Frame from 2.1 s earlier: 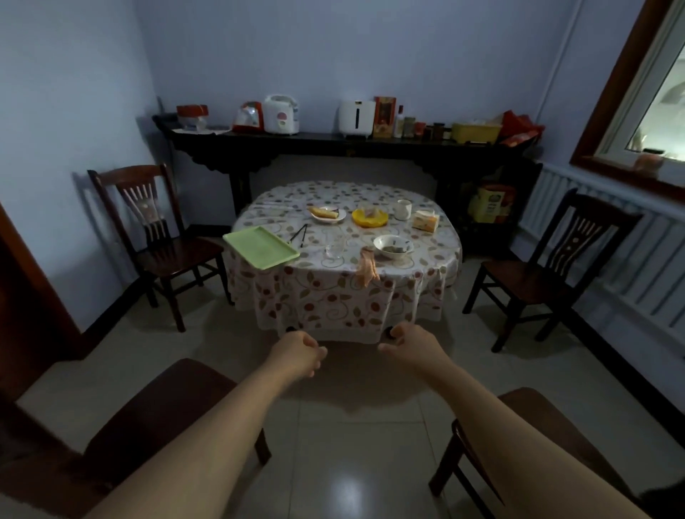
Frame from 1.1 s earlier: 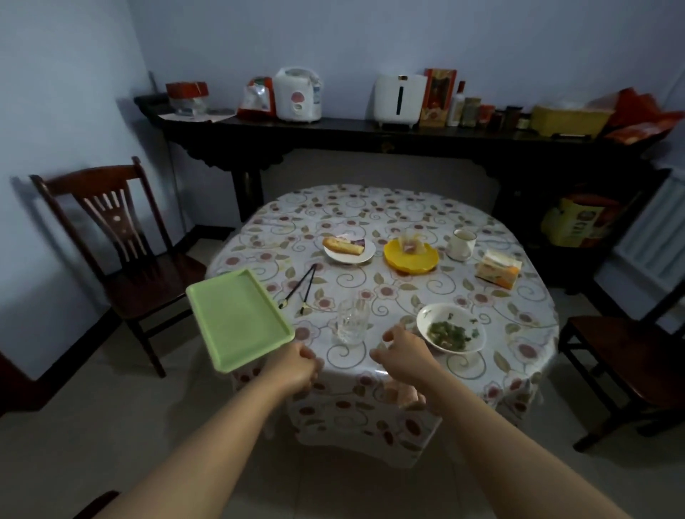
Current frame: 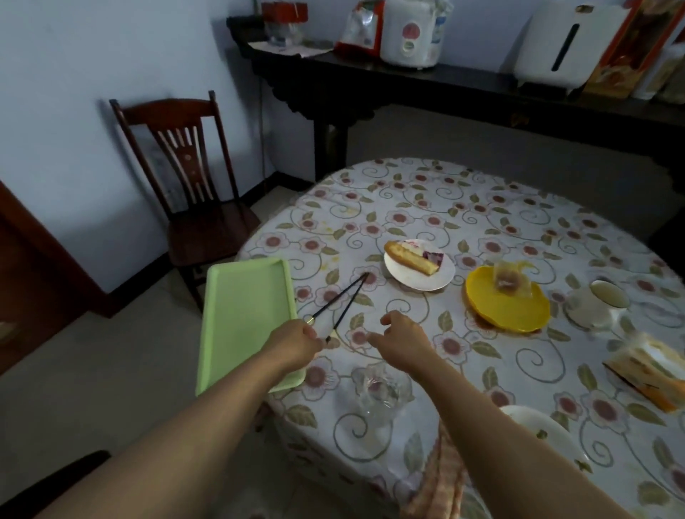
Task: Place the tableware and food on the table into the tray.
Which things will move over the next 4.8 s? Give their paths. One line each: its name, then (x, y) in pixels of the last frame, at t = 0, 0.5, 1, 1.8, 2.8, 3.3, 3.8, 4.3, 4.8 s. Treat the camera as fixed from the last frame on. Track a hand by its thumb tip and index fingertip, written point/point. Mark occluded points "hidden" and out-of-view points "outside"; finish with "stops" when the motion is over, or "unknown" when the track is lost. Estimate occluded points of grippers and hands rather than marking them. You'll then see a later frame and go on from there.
green plastic tray: (248, 321) (248, 321) (256, 333) (260, 334) (319, 350) stops
pair of black chopsticks: (342, 305) (342, 305) (341, 299) (343, 296) (361, 332) (353, 348) (359, 353) stops
left hand: (325, 337)/(317, 341) (261, 310)/(249, 302) (229, 321)/(204, 306) (212, 325)/(204, 318) (283, 329)/(282, 325) (305, 335)/(311, 324) (343, 362)/(357, 348) (386, 332)/(386, 316) (492, 403)/(484, 380)
right hand: (366, 330)/(384, 318) (312, 308)/(345, 300) (323, 309)/(355, 299) (340, 303)/(347, 305) (356, 335)/(365, 339) (351, 351)/(368, 337) (381, 343)/(394, 326) (442, 363)/(460, 343) (547, 429)/(557, 412)

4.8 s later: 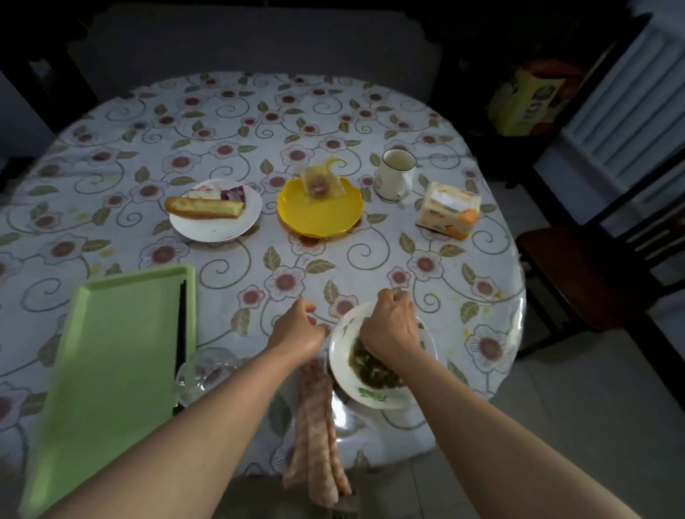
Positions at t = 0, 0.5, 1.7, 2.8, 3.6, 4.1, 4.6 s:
white bowl of greens: (380, 356) (380, 354) (143, 307) (106, 316) stops
white plate with bread roll and snack packet: (215, 210) (215, 210) (215, 210) (215, 210) (215, 210) (216, 210) (285, 199)
left hand: (324, 325)/(315, 304) (337, 344)/(334, 337) (78, 309)/(81, 302) (160, 269)/(149, 247) (191, 234)/(172, 233) (183, 237)/(179, 237) (245, 223)/(245, 220)
right hand: (376, 319)/(382, 297) (411, 338)/(423, 326) (166, 280)/(187, 271) (201, 262)/(235, 243) (254, 220)/(269, 206) (254, 217)/(259, 205) (323, 207)/(327, 197)

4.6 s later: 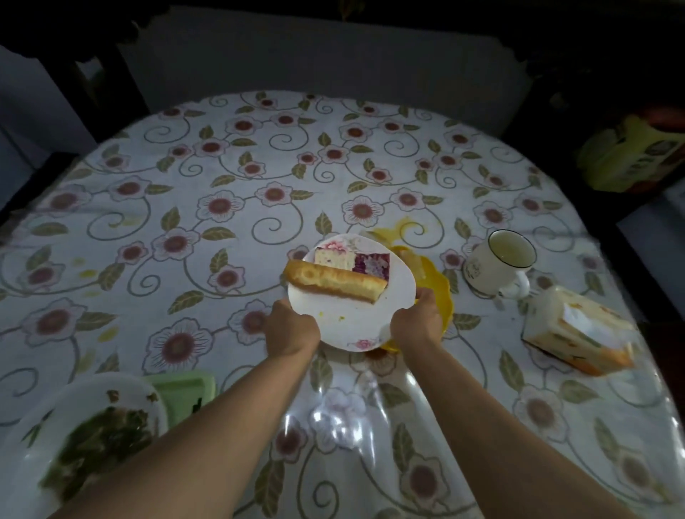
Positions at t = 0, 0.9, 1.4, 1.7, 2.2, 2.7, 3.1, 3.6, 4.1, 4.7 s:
white plate with bread roll and snack packet: (351, 292) (384, 300) (380, 298) (346, 304) (216, 349) (116, 419) (117, 427) (84, 443) (63, 454) (63, 454)
yellow plate with wrapped pastry: (430, 291) (423, 270) (420, 259) (391, 262) (261, 291) (156, 373) (138, 374) (155, 420) stops
left hand: (292, 320)/(291, 309) (339, 306)/(335, 298) (340, 306)/(330, 298) (289, 322)/(297, 308) (84, 402)/(114, 377) outside outside outside outside outside
right hand: (404, 312)/(409, 294) (442, 308)/(453, 288) (436, 303)/(442, 282) (410, 306)/(411, 281) (283, 348)/(291, 315) (174, 428)/(182, 388) (160, 438)/(178, 400) (140, 493)/(198, 430) outside/(287, 515) outside

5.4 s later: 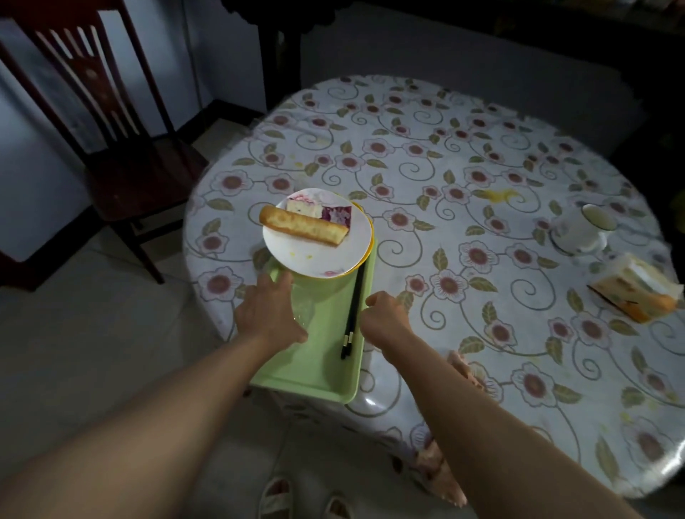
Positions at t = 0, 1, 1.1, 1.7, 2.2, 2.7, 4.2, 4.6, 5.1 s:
clear drinking glass: (294, 310) (281, 303) stops
white mug with dark rim: (583, 229) (583, 229) (583, 229) (583, 229) (587, 226) (567, 234) (344, 319) (324, 337) (324, 336)
left hand: (304, 337)/(289, 285) (395, 301)/(374, 258) (418, 294)/(396, 251) (516, 249)/(496, 219) (520, 242)/(501, 218) (505, 240)/(485, 219) (296, 313)/(275, 276) (273, 323)/(254, 282) (267, 322)/(260, 281)
right hand: (371, 318)/(370, 302) (423, 287)/(436, 278) (440, 277)/(456, 273) (546, 244)/(566, 243) (573, 238)/(597, 244) (572, 236)/(558, 247) (349, 335)/(348, 337) (327, 355)/(326, 362) (313, 361)/(317, 370)

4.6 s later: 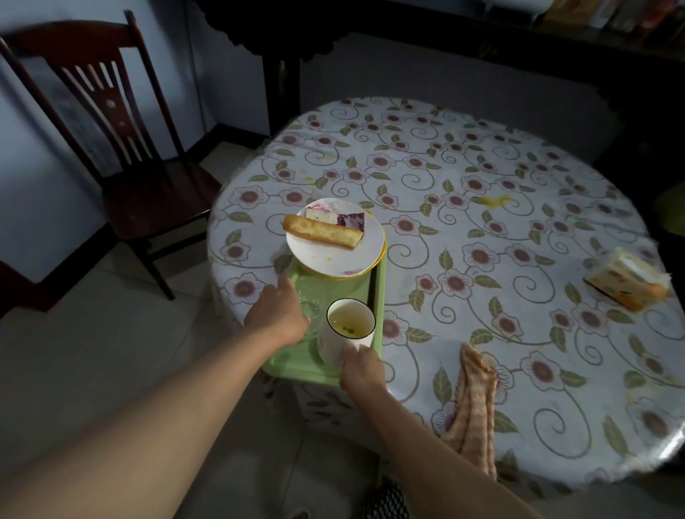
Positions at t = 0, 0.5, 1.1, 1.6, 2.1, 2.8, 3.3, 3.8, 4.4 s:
green plastic tray: (326, 308) (326, 308) (326, 308) (326, 308) (330, 328) (333, 340) (332, 339) (332, 338) (325, 317)
pair of black chopsticks: (372, 289) (372, 289) (372, 289) (372, 289) (372, 289) (374, 308) (372, 303) (371, 297) (362, 270)
white plate with bread roll and snack packet: (335, 237) (335, 237) (335, 237) (335, 237) (335, 237) (336, 242) (335, 240) (326, 239) (309, 213)
yellow plate with wrapped pastry: (382, 253) (382, 253) (382, 253) (382, 253) (382, 253) (358, 205) (358, 204) (351, 201) (340, 171)
clear drinking glass: (307, 314) (307, 314) (307, 314) (307, 314) (307, 314) (308, 297) (308, 295) (306, 298) (288, 280)
white mug with dark rim: (347, 332) (346, 331) (343, 330) (344, 333) (344, 333) (346, 343) (344, 339) (347, 339) (337, 321)
left hand: (304, 317)/(284, 281) (296, 318)/(288, 281) (293, 313)/(287, 276) (300, 280)/(276, 279) (273, 263)/(273, 278) (288, 286)/(286, 289) (297, 287)/(288, 289) (294, 292)/(287, 291) (270, 277)/(266, 274)
right hand: (351, 346)/(350, 355) (338, 352)/(341, 363) (345, 350)/(343, 367) (387, 316)/(387, 317) (379, 296)/(391, 295) (383, 300)/(386, 290) (379, 297)/(375, 282) (378, 293)/(371, 279) (369, 269)/(363, 254)

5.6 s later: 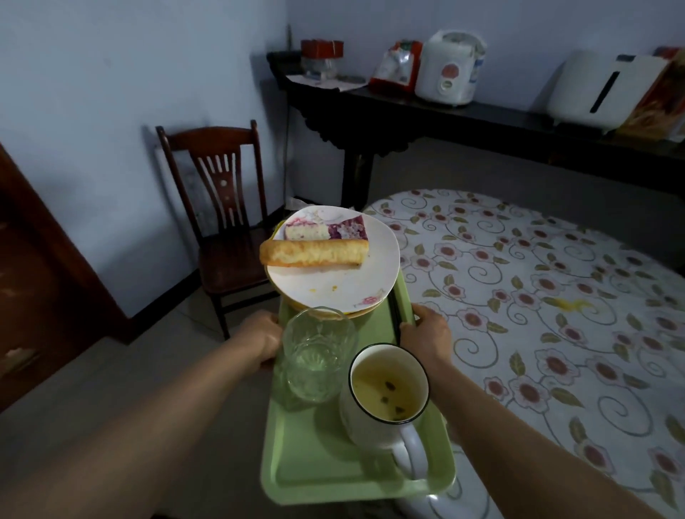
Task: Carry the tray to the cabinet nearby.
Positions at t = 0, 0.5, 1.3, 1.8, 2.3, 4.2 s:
green plastic tray: (348, 369) (303, 400) outside hidden hidden hidden
pair of black chopsticks: (395, 319) (342, 326) outside hidden hidden hidden
white plate with bread roll and snack packet: (333, 259) (252, 272) outside hidden hidden hidden
yellow plate with wrapped pastry: (340, 314) (270, 344) outside hidden hidden hidden
clear drinking glass: (318, 354) (265, 395) outside hidden hidden hidden
white mug with dark rim: (384, 398) (360, 430) outside hidden hidden hidden
left hand: (301, 337)/(297, 339) (222, 376)/(228, 394) outside unknown
right hand: (412, 327)/(399, 309) (361, 329)/(342, 309) (102, 445)/(78, 422) outside unknown

